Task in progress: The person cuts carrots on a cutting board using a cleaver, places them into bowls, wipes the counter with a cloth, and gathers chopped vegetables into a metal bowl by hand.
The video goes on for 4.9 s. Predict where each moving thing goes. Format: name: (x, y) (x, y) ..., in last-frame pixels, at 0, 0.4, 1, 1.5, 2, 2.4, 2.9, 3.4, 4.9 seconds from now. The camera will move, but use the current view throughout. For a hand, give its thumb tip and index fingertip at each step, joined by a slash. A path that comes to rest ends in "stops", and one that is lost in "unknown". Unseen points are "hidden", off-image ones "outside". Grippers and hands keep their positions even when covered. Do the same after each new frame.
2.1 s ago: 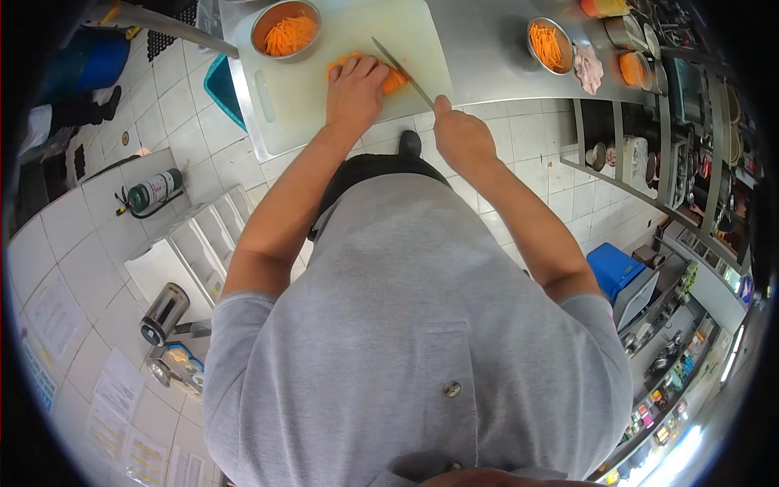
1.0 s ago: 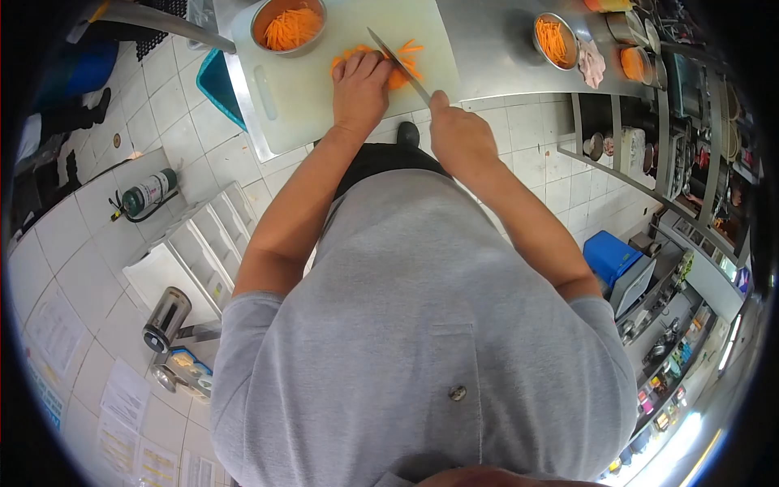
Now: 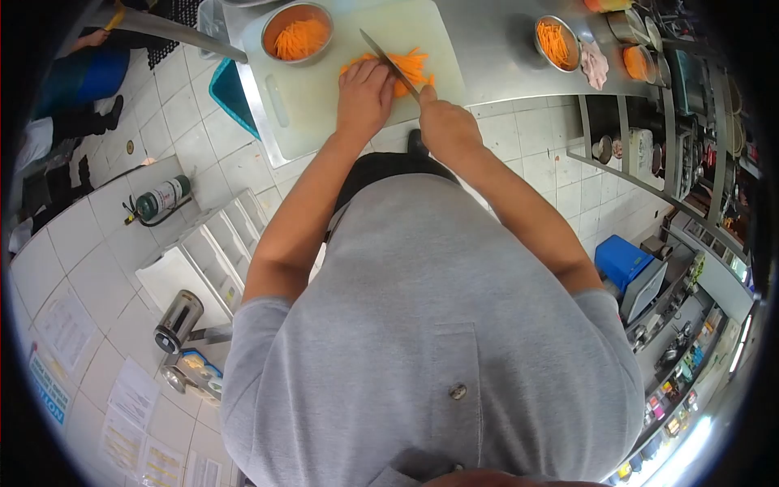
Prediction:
steel cleaver: (394, 68) (394, 68) (392, 70) (383, 64) (384, 63) (383, 65) (380, 74) (378, 70) (365, 77)
bunch of carrot slices: (399, 72) (382, 77) (395, 73) (393, 74) (394, 73) (392, 75) (391, 71) (377, 78) (385, 71)
small steel bowl of carrot sticks: (297, 33) (297, 33) (297, 33) (297, 33) (297, 33) (297, 33) (297, 33) (268, 45) (251, 68)
left hand: (390, 85)/(388, 70) (369, 106)/(360, 81) (381, 84)/(382, 73) (381, 87)/(380, 73) (381, 85)/(378, 71) (373, 85)/(374, 70) (371, 86)/(372, 72) (277, 69)/(266, 67) (352, 87)/(357, 76)
right hand: (434, 112)/(433, 104) (434, 116)/(432, 105) (436, 120)/(436, 110) (426, 108)/(425, 98) (425, 95)/(428, 85) (424, 101)/(426, 91) (418, 113)/(420, 102) (419, 109)/(420, 100) (405, 112)/(406, 106)

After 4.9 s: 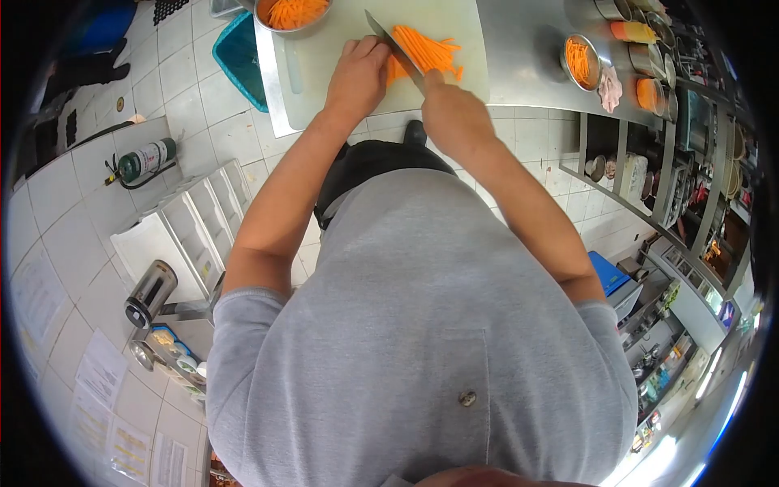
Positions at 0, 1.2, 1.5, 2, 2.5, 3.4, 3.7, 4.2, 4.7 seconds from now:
steel cleaver: (400, 55) (391, 51) (384, 47) (389, 55) (379, 59) (378, 67) (374, 64) (368, 67) (379, 65)
left hand: (381, 64)/(389, 53) (375, 68)/(383, 57) (374, 68)/(380, 56) (375, 71)/(379, 59) (373, 73)/(378, 63) (368, 76)/(368, 67) (365, 79)/(366, 67) (361, 84)/(362, 70) (342, 71)/(341, 58)
right hand: (436, 99)/(436, 93) (429, 100)/(429, 86) (420, 97)/(423, 85) (428, 100)/(431, 89) (420, 105)/(420, 94) (417, 112)/(420, 100) (416, 108)/(417, 99) (409, 108)/(408, 98) (429, 101)/(428, 91)

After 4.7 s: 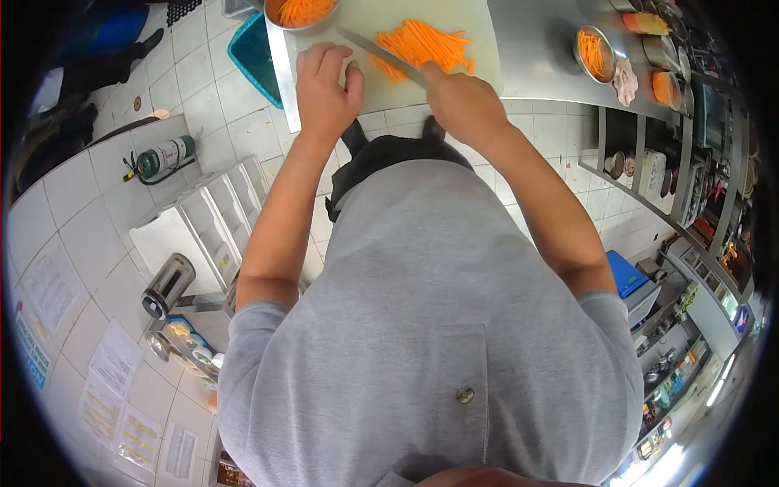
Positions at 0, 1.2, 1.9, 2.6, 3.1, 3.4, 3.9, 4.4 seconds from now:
steel cleaver: (388, 58) (521, 54) outside (513, 43) (438, 97) (456, 73) outside (480, 27)
bunch of carrot slices: (421, 47) (459, 42) outside outside outside outside (299, 0) outside
small steel bowl of carrot sticks: (302, 9) (302, 9) (302, 9) (302, 9) (302, 9) (302, 9) (300, 1) outside
left hand: (352, 65)/(350, 53) (488, 55)/(455, 19) outside (352, 32)/(337, 29) (395, 47)/(354, 38) outside (306, 29)/(287, 24) (344, 17)/(328, 7)
right hand: (440, 94)/(438, 83) (496, 89)/(499, 91) (428, 46)/(440, 52) (511, 82)/(511, 88) (430, 113)/(440, 115) (439, 85)/(452, 88) (467, 67)/(466, 38) (603, 84)/(615, 102)

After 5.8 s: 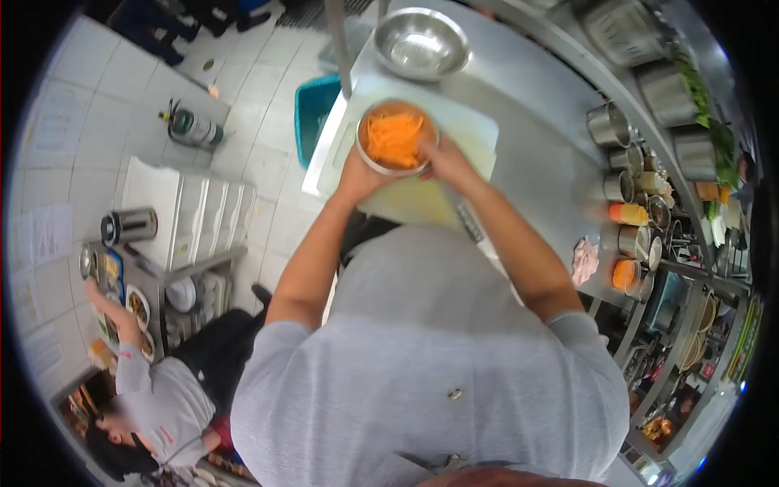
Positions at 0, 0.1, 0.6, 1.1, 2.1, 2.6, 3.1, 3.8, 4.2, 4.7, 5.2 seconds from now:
small steel bowl of carrot sticks: (380, 158) (377, 161) (415, 131) hidden hidden hidden hidden hidden hidden hidden hidden
shallow steel bowl of carrot sticks: (397, 136) (398, 136) (481, 144) (562, 242) (547, 233) (540, 220) (641, 217) hidden hidden hidden hidden
left hand: (412, 171)/(386, 126) (420, 168)/(395, 118) (454, 169)/(414, 100) (452, 53)/(447, 38) (462, 4)/outside (461, 1)/outside stops
right hand: (420, 139)/(418, 138) (424, 139)/(418, 134) (528, 155)/(511, 139) (580, 266)/(577, 243) (553, 256)/(565, 250) (525, 248)/(535, 242) (630, 252)/(652, 254) unknown

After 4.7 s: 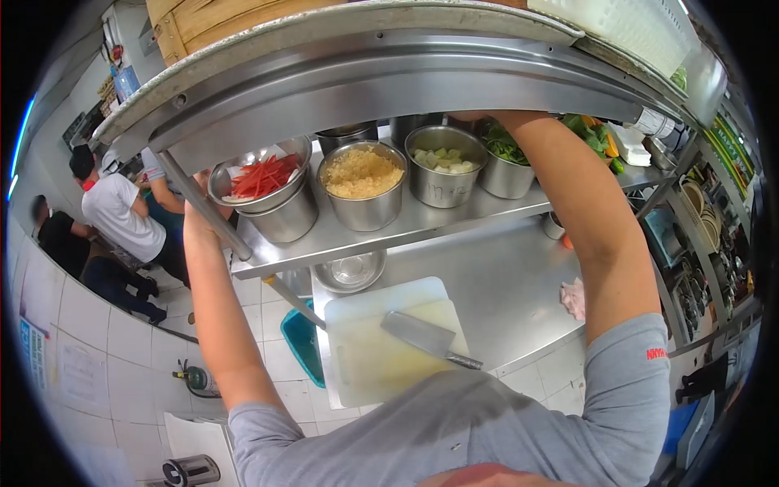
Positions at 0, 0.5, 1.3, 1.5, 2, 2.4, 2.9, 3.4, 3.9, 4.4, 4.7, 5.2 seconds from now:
pink cloth: (572, 298) (572, 298) (572, 298) (572, 298) (584, 287) (525, 302) (597, 297) (595, 287) stops
white bowl: hidden hidden hidden hidden hidden hidden hidden hidden hidden hidden (599, 342) (560, 289)
left hand: (200, 159)/(222, 156) (201, 157)/(219, 149) (500, 373)/(497, 376) (573, 361)/(573, 350) (599, 306)/(598, 287) (544, 317)/(545, 302) (611, 313)/(611, 297) (622, 332)/(621, 322) (548, 319)/(540, 318) (555, 331)/(552, 325) (593, 365)/(598, 357) (566, 311)/(563, 308)
right hand: (443, 71)/(450, 65) (440, 104)/(445, 100) (520, 419)/(519, 413) (548, 424)/(548, 419) (585, 448)/(585, 447) (573, 423)/(572, 422) (590, 377)/(587, 378) (579, 381)/(577, 382) (601, 316)/(598, 317) (582, 295)/(583, 293) (581, 298)/(583, 295) (577, 303)/(581, 298)

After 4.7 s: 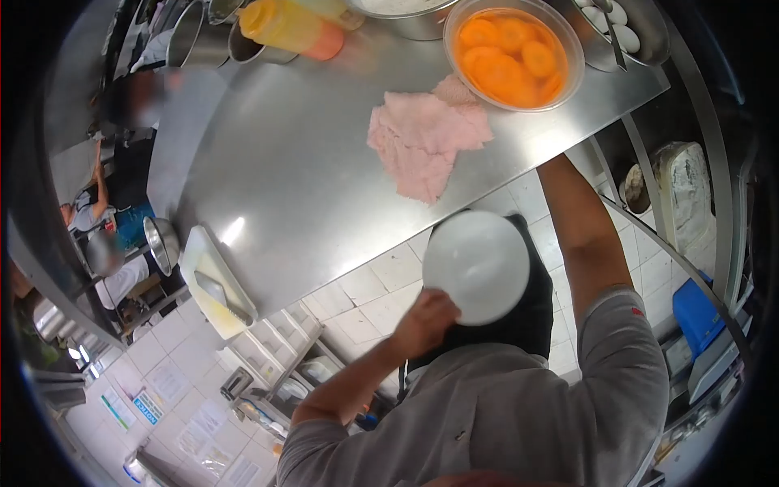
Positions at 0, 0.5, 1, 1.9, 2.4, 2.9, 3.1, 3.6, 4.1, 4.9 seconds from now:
white bowl: (476, 268) (272, 213) (266, 207) (257, 197) (257, 197) (257, 197) (257, 197) (257, 197) hidden hidden
empty steel bowl: hidden hidden hidden hidden hidden (435, 194) (441, 211) (525, 240) (658, 291) (735, 273)
left hand: (442, 321)/(455, 310) (290, 263)/(284, 256) (393, 275)/(373, 255) (452, 115)/(453, 106) (447, 125)/(467, 108) (415, 198)/(421, 182) (418, 223)/(422, 204) (504, 249)/(512, 219) (651, 290)/(645, 287) (739, 266)/(735, 257)
right hand: (501, 102)/(510, 92) (495, 111)/(507, 96) (560, 186)/(559, 181) (515, 108)/(515, 97) (557, 107)/(562, 102) (475, 86)/(480, 75) (492, 98)/(502, 90) (566, 356)/(566, 359) (626, 384)/(622, 376) (658, 365)/(654, 370)

